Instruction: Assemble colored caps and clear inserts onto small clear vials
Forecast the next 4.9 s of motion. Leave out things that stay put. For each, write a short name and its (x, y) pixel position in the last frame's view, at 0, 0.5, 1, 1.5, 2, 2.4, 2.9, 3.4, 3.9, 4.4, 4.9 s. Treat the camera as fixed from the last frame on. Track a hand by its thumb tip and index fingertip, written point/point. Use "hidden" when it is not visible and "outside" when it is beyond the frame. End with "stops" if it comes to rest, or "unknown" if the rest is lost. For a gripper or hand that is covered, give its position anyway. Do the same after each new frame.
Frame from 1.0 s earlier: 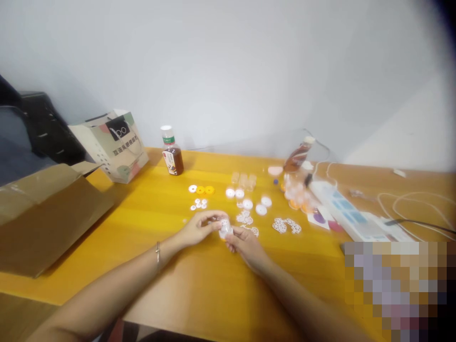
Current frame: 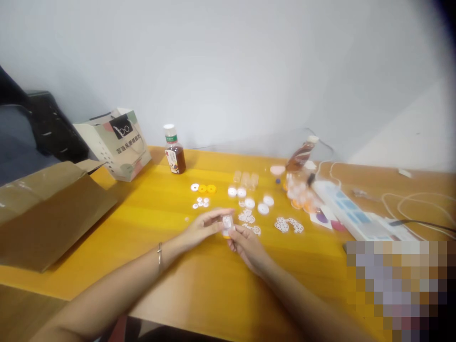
right hand: (228, 231)/(227, 237) (226, 233)/(226, 238) (229, 233)/(226, 241) (233, 228)/(227, 232) (230, 228)/(227, 231) (232, 223)/(223, 230) (229, 229)/(223, 229) (232, 225)/(226, 233) (235, 221)/(224, 231) (234, 222)/(223, 233) (229, 228)/(223, 230)

